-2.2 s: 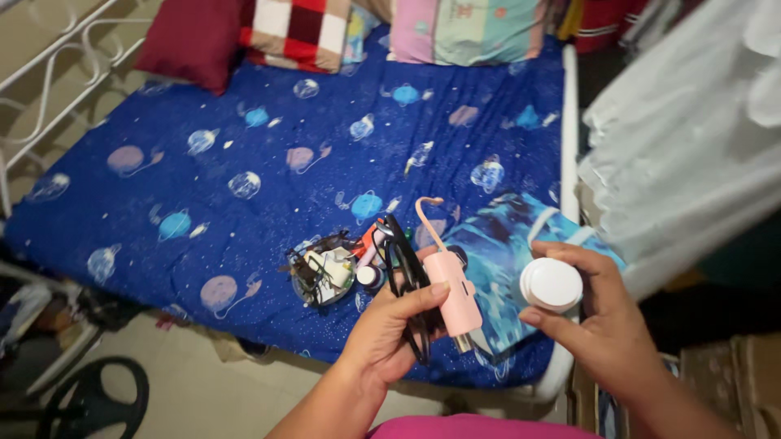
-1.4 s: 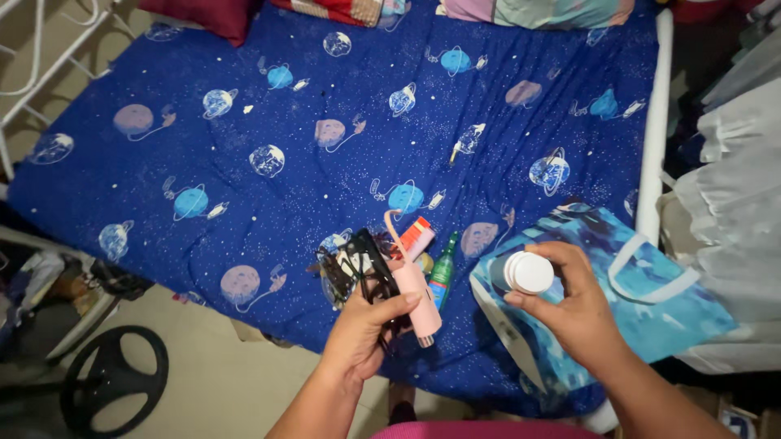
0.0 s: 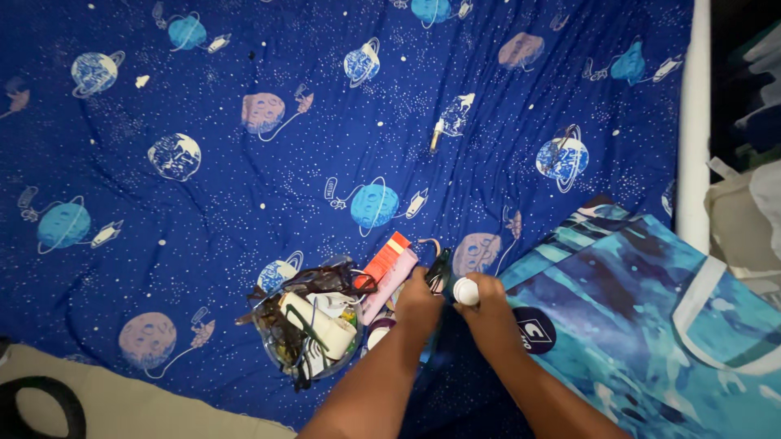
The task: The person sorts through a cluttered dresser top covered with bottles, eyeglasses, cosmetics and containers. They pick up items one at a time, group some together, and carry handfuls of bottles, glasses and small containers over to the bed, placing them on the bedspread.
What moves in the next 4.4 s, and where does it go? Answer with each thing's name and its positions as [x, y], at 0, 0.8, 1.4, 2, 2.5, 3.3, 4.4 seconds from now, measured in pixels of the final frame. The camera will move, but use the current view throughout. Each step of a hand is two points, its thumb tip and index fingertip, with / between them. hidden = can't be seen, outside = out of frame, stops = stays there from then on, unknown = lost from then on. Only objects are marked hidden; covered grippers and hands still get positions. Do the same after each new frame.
black eyeglasses: [438, 271] [432, 268] [419, 279] [419, 279] [419, 279] hidden hidden
left hand: [441, 297]/[426, 271] [435, 293]/[422, 269] [423, 341]/[420, 307] outside unknown
right hand: [457, 304]/[469, 276] [455, 307]/[467, 267] [461, 323]/[479, 280] outside unknown

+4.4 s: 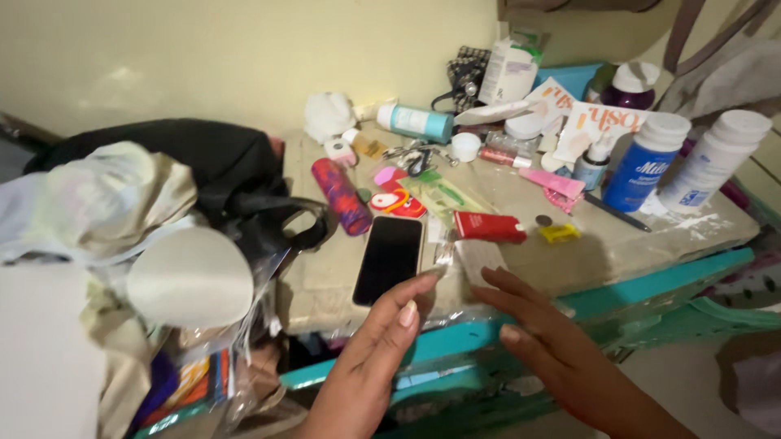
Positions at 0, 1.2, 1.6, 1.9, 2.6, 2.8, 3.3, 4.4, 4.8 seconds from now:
clear plastic container: [506, 144] [514, 134] [511, 150] [500, 183] [488, 197] [483, 199] [477, 200] [498, 216] [497, 216]
pink lip tint with white cap: [503, 157] [503, 157] [503, 157] [503, 157] [503, 157] [503, 157] [500, 144] [447, 214] [445, 214]
left hand: [407, 310]/[434, 284] [476, 198]/[489, 186] [474, 197]/[465, 179] [477, 199]/[452, 170] [462, 220]/[453, 187] [457, 222]/[454, 198] [451, 222]/[448, 199] [463, 223]/[466, 218] [462, 222]/[466, 221]
right hand: [505, 331]/[479, 295] [525, 170]/[514, 149] [557, 152]/[532, 151] [539, 166]/[521, 173] [527, 153]/[524, 149] [523, 154]/[519, 145] [514, 148]/[516, 134] [485, 153]/[477, 135] [475, 159]/[471, 146]

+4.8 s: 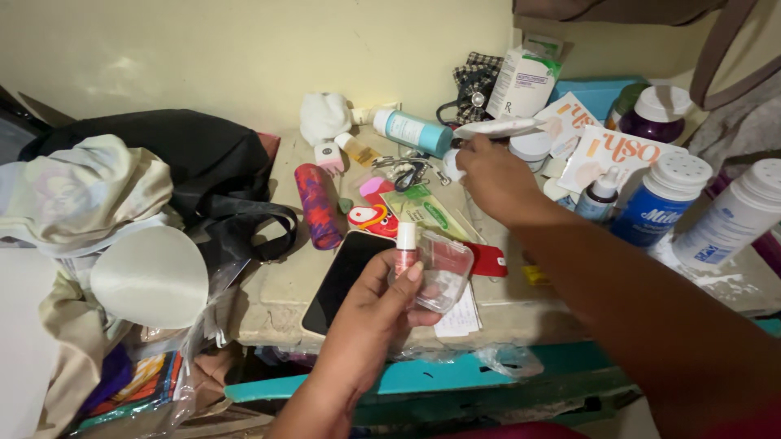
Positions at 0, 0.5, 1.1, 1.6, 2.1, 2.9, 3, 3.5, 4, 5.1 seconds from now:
clear plastic container: [439, 272] [454, 267] [518, 270] [516, 271] [494, 256] hidden hidden hidden hidden hidden
pink lip tint with white cap: [405, 250] [425, 247] [486, 246] [488, 248] [461, 230] [475, 264] [475, 264] [468, 262] hidden [489, 273]
white plastic cap: [454, 163] [506, 180] [727, 154] [678, 175] [703, 173] [538, 239] [536, 239] [526, 229] [524, 242] outside
blue Milcu powder bottle: [657, 201] [657, 201] [657, 201] [657, 201] [686, 214] [528, 298] [525, 297] [515, 290] [517, 306] [540, 305]
left hand: [413, 266]/[425, 261] [431, 262]/[441, 249] [491, 265]/[502, 251] [493, 267]/[499, 248] [473, 255]/[493, 240] [518, 326]/[504, 292] [516, 328]/[500, 292] [510, 318]/[500, 287] [513, 331]/[502, 301] [530, 340]/[514, 306]
right hand: [464, 183]/[462, 169] [496, 199]/[506, 166] [705, 167]/[755, 148] [657, 191]/[682, 156] [660, 207]/[707, 152] [562, 259]/[531, 211] [546, 266]/[519, 201] [547, 243]/[534, 157] [556, 265]/[525, 189] [776, 179]/outside

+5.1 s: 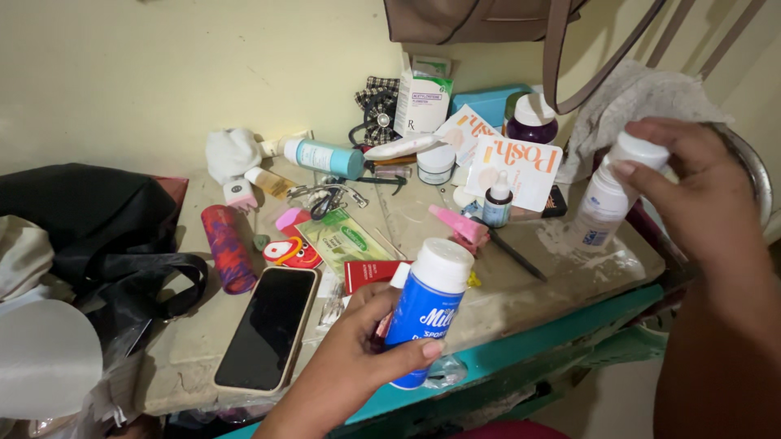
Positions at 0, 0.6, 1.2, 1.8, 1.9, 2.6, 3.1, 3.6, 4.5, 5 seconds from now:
pink lip tint with white cap: [394, 290] [391, 286] [370, 284] hidden hidden hidden hidden hidden hidden hidden
white plastic cap: [639, 154] [624, 173] [593, 164] [446, 206] [436, 208] [317, 353] outside hidden hidden hidden
blue Milcu powder bottle: [427, 317] [423, 312] [404, 305] [368, 312] [364, 320] outside outside hidden hidden hidden
white powder bottle: [605, 204] [601, 206] [564, 208] [450, 255] [446, 258] [346, 421] outside hidden hidden hidden
left hand: [433, 350]/[423, 318] [430, 343]/[421, 314] [409, 339]/[401, 310] [381, 340]/[365, 301] [380, 349]/[361, 311] outside outside unknown
right hand: [621, 166]/[636, 132] [598, 198]/[631, 147] [561, 210]/[602, 151] [447, 264]/[443, 198] [442, 266]/[435, 193] [348, 425]/[318, 319] outside unknown

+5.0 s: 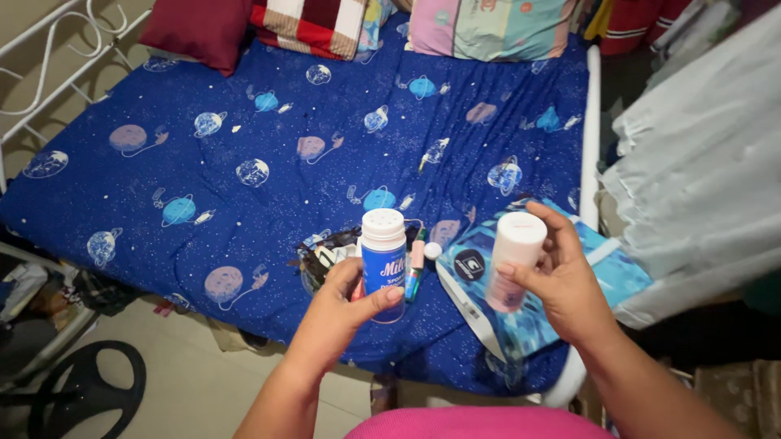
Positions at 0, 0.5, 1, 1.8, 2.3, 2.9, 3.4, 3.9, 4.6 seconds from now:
clear plastic container: hidden hidden hidden [371, 216] [379, 213] [387, 223] [403, 223] [409, 219] [412, 250]
pink lip tint with white cap: hidden hidden [352, 207] [365, 215] [374, 212] [388, 217] [389, 217] [395, 214] [401, 241]
white plastic cap: [521, 234] [471, 227] [456, 223] [440, 232] [435, 234] [442, 235] stops
blue Milcu powder bottle: [383, 266] [334, 215] [368, 208] [378, 223] [388, 222] [400, 214] [445, 178] [447, 206] [431, 205]
white powder bottle: [512, 262] [453, 233] [444, 227] [433, 229] stops
left hand: [394, 293]/[386, 272] [341, 244]/[343, 222] [374, 236]/[371, 212] [384, 247]/[378, 226] [393, 246]/[386, 221] [407, 245]/[400, 224] [398, 229]/[401, 221] [404, 224]/[381, 200] [407, 254]/[401, 227]
right hand: [507, 271]/[528, 210] [431, 228]/[450, 197] [432, 213]/[444, 192] [425, 223]/[427, 204] [424, 227]/[423, 205] [403, 220]/[401, 203] [454, 191]/[462, 177] [447, 217]/[446, 204] [413, 236]/[408, 238]

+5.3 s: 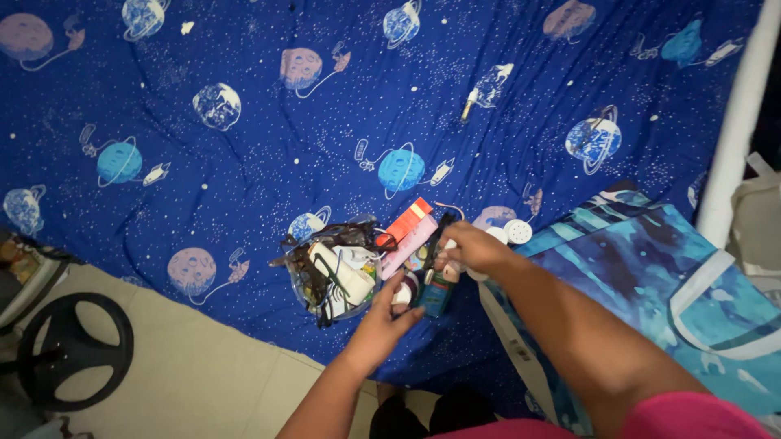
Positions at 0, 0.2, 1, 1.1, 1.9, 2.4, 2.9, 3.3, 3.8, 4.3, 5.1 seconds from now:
pink lip tint with white cap: [447, 252] [445, 253] [430, 304] [430, 304] hidden hidden hidden hidden hidden hidden hidden
left hand: [420, 313]/[401, 273] [407, 321]/[388, 281] [379, 353]/[368, 310] [395, 358]/[386, 310] unknown
right hand: [438, 252]/[434, 241] [436, 249]/[430, 239] [467, 333]/[466, 296] [482, 351]/[488, 310] unknown

